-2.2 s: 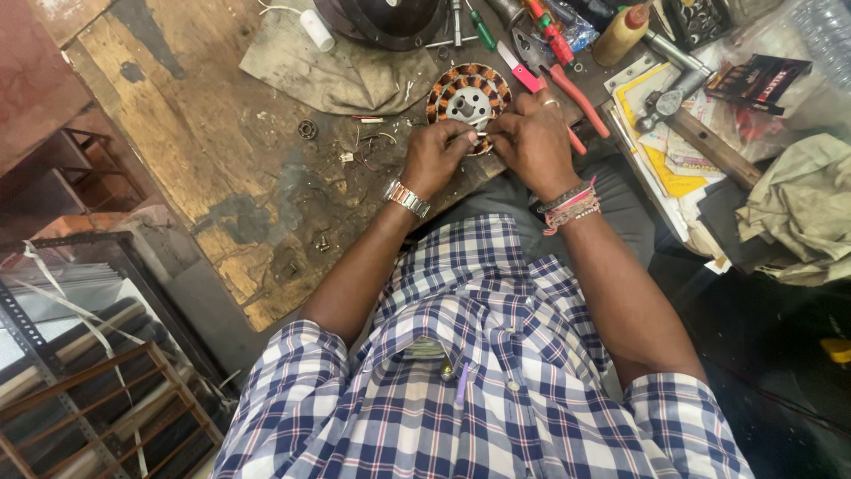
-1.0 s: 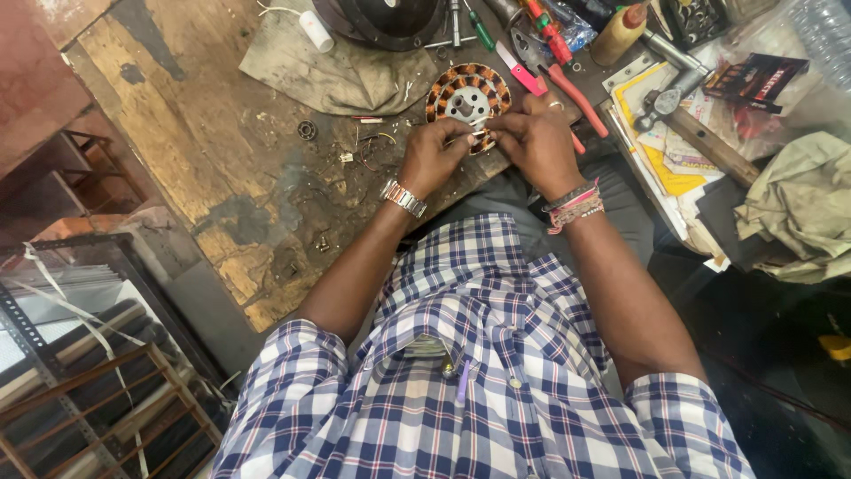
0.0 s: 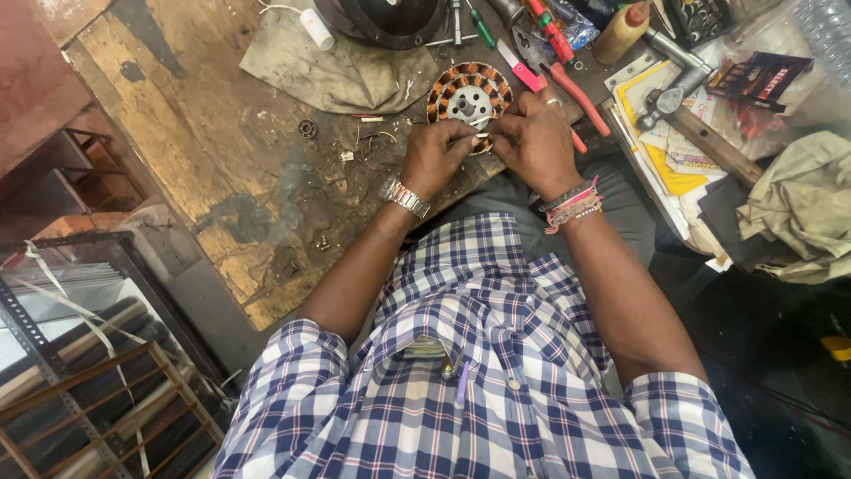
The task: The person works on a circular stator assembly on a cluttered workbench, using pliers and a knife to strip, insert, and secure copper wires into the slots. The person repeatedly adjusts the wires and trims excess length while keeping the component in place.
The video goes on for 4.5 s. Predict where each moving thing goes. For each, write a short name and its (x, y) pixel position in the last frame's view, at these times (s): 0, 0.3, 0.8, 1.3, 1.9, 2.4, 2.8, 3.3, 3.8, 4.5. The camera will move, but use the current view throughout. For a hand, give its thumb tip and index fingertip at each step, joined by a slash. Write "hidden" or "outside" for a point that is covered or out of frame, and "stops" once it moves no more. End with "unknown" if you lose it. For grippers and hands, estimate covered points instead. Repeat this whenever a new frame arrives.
right hand: (498, 141)/(495, 130) (498, 143)/(493, 130) (496, 144)/(488, 130) (497, 141)/(489, 129) (497, 139)/(489, 127) (500, 136)/(498, 120) (497, 133)/(496, 122) (497, 132)/(498, 122) (508, 131)/(505, 119) (505, 126)/(503, 113)

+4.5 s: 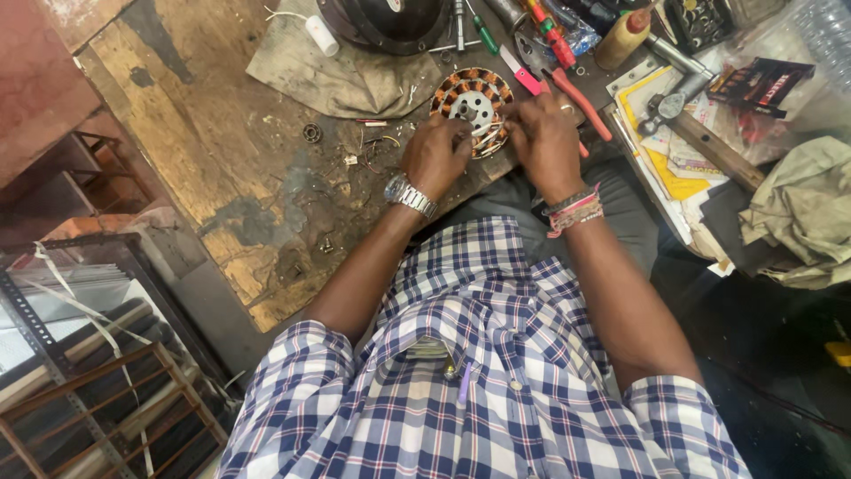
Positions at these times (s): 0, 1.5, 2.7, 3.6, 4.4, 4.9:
left hand: (467, 142)/(466, 129) (479, 148)/(478, 140) (484, 145)/(479, 134) (472, 129)/(469, 123) (475, 116)/(473, 93) (470, 146)/(463, 131)
right hand: (507, 126)/(505, 113) (518, 111)/(522, 108) (541, 207)/(540, 199) (529, 141)/(535, 133) (504, 145)/(512, 125) (496, 154)/(496, 132)

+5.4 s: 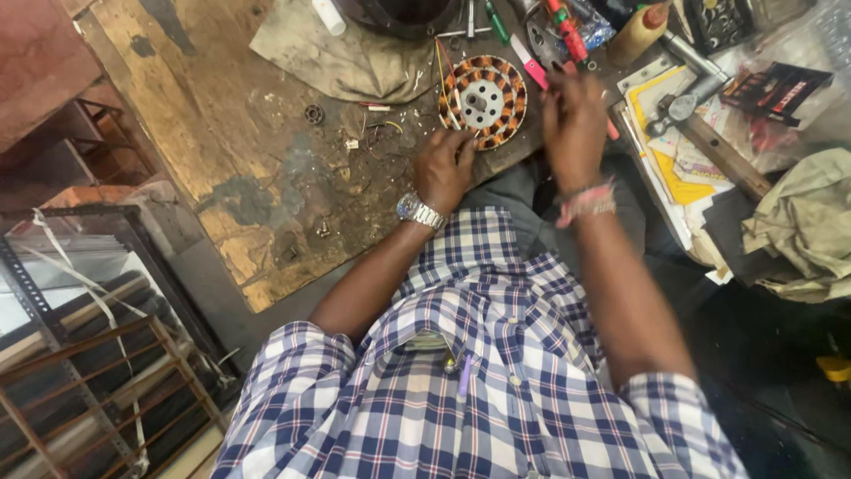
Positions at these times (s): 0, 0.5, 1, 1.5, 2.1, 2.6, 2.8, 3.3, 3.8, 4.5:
pink-handled knife: (532, 67) (539, 63) (555, 189) (531, 209) (561, 183) (545, 159) (542, 157) (540, 153) (534, 159) (557, 91)
small white wire sleeve: hidden hidden hidden (474, 145) (528, 162) (535, 153) (534, 151) (532, 154) (526, 159) (508, 171)
left hand: (471, 142)/(469, 135) (470, 145)/(467, 139) (474, 151)/(469, 139) (471, 148)/(468, 142) (523, 170)/(518, 165) (532, 165)/(526, 162) (531, 164)/(522, 167) (527, 167)/(520, 169) (529, 169)/(516, 176) (505, 176)/(504, 169)
right hand: (544, 99)/(553, 75) (543, 82)/(550, 72) (544, 203)/(555, 182) (524, 215)/(528, 213) (560, 193)/(571, 167) (555, 189)/(550, 157) (552, 190)/(544, 156) (554, 186)/(549, 154) (546, 193)/(534, 159) (573, 146)/(582, 118)

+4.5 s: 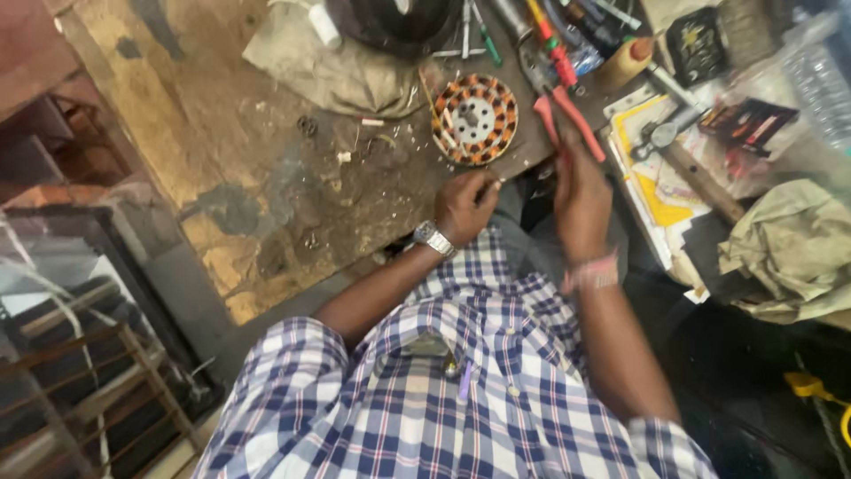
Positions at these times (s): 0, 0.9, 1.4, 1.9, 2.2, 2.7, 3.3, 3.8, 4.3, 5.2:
round copper-wound stator: (475, 120) (489, 123) (493, 112) stops
pink-handled knife: (545, 106) (535, 73) stops
small white wire sleeve: (497, 181) (461, 171) (480, 142) (481, 136) (481, 135) (480, 135) (481, 137) (484, 138) hidden hidden
left hand: (495, 186)/(494, 179) (456, 174)/(452, 172) (478, 141)/(475, 134) (476, 137)/(475, 130) (475, 131)/(475, 124) (474, 131)/(475, 121) (474, 132)/(475, 122) (475, 135)/(480, 126) (482, 139)/(487, 127) (484, 138)/(487, 127)
right hand: (560, 159)/(569, 132) (493, 149)/(496, 146) (502, 131)/(507, 130) (498, 140)/(503, 132) (498, 138)/(503, 131) (497, 143)/(499, 134) (497, 144)/(500, 135) (496, 144)/(499, 135) (511, 145)/(511, 124) (498, 151)/(502, 127)

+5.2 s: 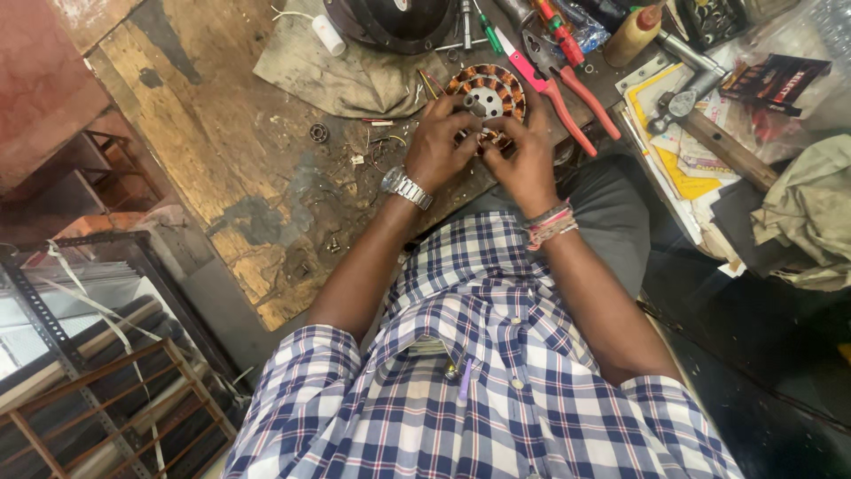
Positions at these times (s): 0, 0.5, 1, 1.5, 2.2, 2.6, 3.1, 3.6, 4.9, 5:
pink-handled knife: (521, 63) (521, 63) (521, 63) (521, 63) (521, 63) (497, 35) (507, 77) (518, 128) (488, 161) (489, 164)
left hand: (473, 137)/(475, 126) (472, 137)/(473, 127) (473, 134)/(470, 124) (471, 137)/(470, 127) (476, 152)/(472, 145) (471, 154)/(464, 149) (453, 157)/(467, 154) (455, 148)/(478, 154) (440, 146)/(479, 155) (440, 149)/(482, 155)
right hand: (489, 149)/(490, 125) (489, 144)/(492, 134) (483, 140)/(490, 128) (484, 141)/(491, 134) (540, 99)/(541, 83) (513, 44)/(511, 36) (512, 45)/(510, 39) (520, 130)/(522, 123) (503, 177)/(494, 158) (503, 178)/(494, 163)

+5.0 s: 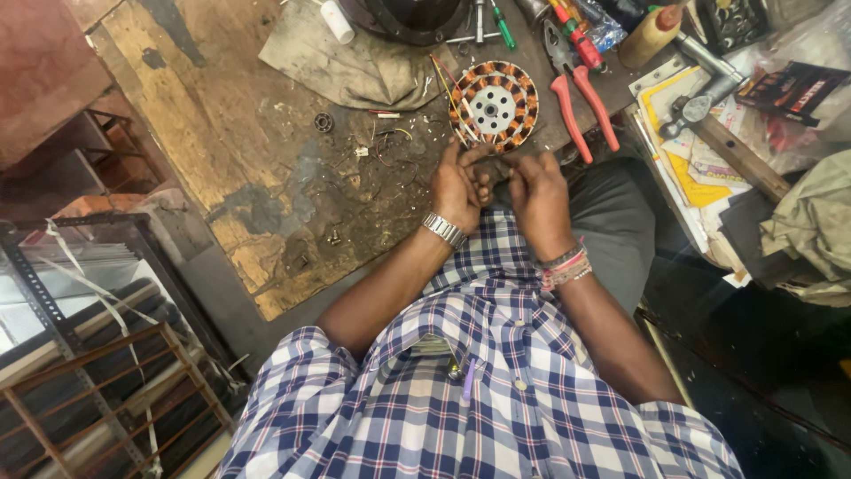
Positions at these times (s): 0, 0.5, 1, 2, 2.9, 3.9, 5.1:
pink-handled knife: (501, 158) (501, 156) (500, 155) (519, 196) (534, 217) (539, 212) (524, 160)
left hand: (450, 141)/(492, 149) (449, 141)/(488, 150) (449, 141)/(487, 152) (458, 168)/(453, 159) (473, 174)/(471, 168) (481, 156)/(479, 145) (482, 150)/(478, 149)
right hand: (514, 173)/(506, 157) (515, 173)/(506, 153) (514, 174)/(504, 154) (524, 177)/(534, 173) (537, 204)/(543, 201) (543, 201)/(550, 196) (522, 173)/(528, 158)

